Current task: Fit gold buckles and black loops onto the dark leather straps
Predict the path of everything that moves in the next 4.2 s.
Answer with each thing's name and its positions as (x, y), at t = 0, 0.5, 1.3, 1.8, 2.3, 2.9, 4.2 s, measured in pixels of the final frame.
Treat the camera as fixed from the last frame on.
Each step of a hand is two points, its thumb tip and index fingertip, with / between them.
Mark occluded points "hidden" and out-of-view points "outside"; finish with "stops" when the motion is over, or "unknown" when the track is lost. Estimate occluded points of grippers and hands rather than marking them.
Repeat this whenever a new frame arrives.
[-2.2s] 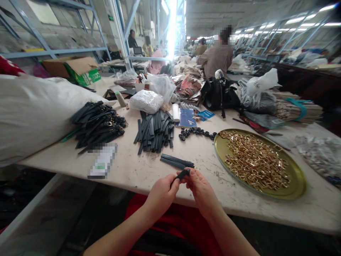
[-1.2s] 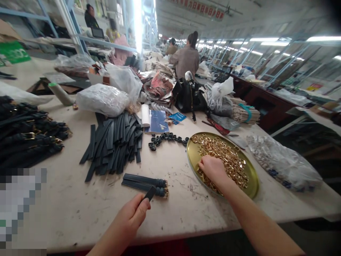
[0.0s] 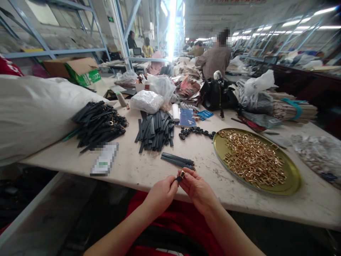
dark leather strap: (177, 180) (181, 176) (178, 168) (174, 154) (176, 163) (177, 180) (174, 180)
gold buckle: (182, 174) (180, 174) (179, 166) hidden hidden hidden (181, 179)
black loop: hidden hidden hidden (186, 134) (193, 153) (189, 174) (176, 178)
left hand: (177, 182)/(177, 190) (182, 179)/(181, 185) (184, 168)/(178, 174) (178, 153)/(177, 158) (180, 162)/(180, 167) (179, 181)/(180, 187) (179, 180)/(174, 178)
right hand: (185, 173)/(185, 169) (184, 174)/(183, 174) (184, 166)/(184, 172) (187, 135)/(186, 137) (190, 155)/(191, 155) (187, 176)/(191, 180) (179, 179)/(174, 183)

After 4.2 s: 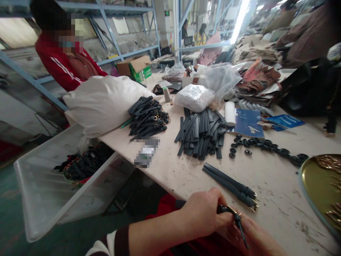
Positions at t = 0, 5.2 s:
dark leather strap: (224, 210) (230, 197)
black loop: (229, 209) (246, 211)

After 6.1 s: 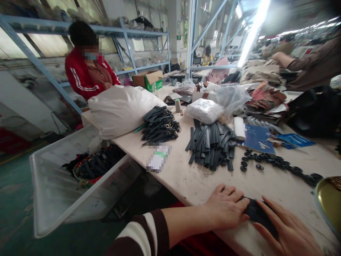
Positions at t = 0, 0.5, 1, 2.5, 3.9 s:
dark leather strap: (251, 209) (239, 206) (239, 206) (239, 206) hidden
dark leather strap: hidden hidden (210, 140) (264, 213) (263, 219)
black loop: (259, 167) (259, 167) (259, 167) (259, 167) (272, 217)
left hand: (254, 219)/(248, 201) (221, 152)/(217, 146) (216, 145)/(215, 144) (244, 220)/(243, 220) (262, 223)/(262, 234)

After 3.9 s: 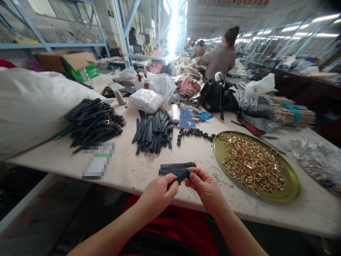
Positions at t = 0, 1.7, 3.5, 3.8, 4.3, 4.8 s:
dark leather strap: (180, 178) (187, 168) (191, 175) (185, 181) (185, 190) (183, 201)
gold buckle: hidden hidden (201, 170) (191, 177) (191, 185) (181, 201)
left hand: (178, 182)/(180, 189) (184, 170)/(182, 177) (194, 182)/(192, 184) (184, 183)/(184, 193) (180, 194)/(180, 203) (182, 207)/(184, 208)
right hand: (191, 174)/(189, 171) (229, 154)/(230, 156) (200, 171)/(197, 172) (194, 176)/(189, 177) (188, 187)/(186, 181) (184, 199)/(179, 194)

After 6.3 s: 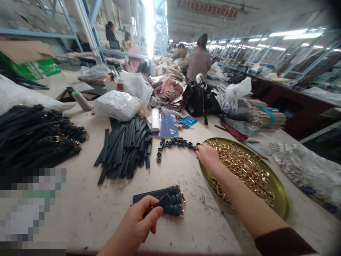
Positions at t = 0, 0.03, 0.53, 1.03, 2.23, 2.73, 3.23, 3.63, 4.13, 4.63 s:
dark leather strap: (155, 206) (154, 207) (149, 248) outside (127, 254) outside outside outside outside outside
gold buckle: hidden hidden hidden hidden (163, 236) outside outside outside (176, 249) (178, 254)
black loop: (197, 148) (196, 148) (170, 218) outside hidden hidden hidden outside outside outside
left hand: (162, 206)/(159, 212) (161, 207)/(157, 213) (156, 242)/(156, 249) outside (146, 255)/(146, 244) outside outside outside outside outside
right hand: (198, 150)/(197, 151) (197, 150)/(197, 151) (172, 230)/(168, 230) outside unknown

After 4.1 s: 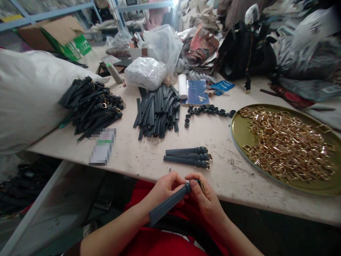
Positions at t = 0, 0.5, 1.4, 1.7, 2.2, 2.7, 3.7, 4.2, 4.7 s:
dark leather strap: (169, 204) (165, 197) (189, 188) (181, 151) (178, 150) stops
gold buckle: (201, 185) (203, 187) hidden hidden (196, 149) stops
black loop: (188, 188) (188, 189) (194, 183) (188, 150) (191, 149) stops
dark leather strap: hidden hidden hidden hidden (160, 118) (203, 188) (171, 171) (169, 158) (201, 233)
black loop: hidden hidden hidden hidden hidden hidden (200, 128) (196, 192) (225, 199)
left hand: (191, 185)/(184, 189) (191, 196)/(185, 200) (190, 187)/(185, 192) (174, 151)/(173, 151) (106, 164)/(112, 163) (182, 187)/(189, 185) (176, 155)/(184, 153) unknown
right hand: (192, 182)/(187, 181) (194, 186)/(188, 186) (203, 184)/(195, 175) (192, 154)/(194, 144) (194, 155)/(196, 143) (215, 158)/(215, 164) (200, 130)/(196, 126) (201, 190)/(194, 179) (226, 200)/(215, 190)

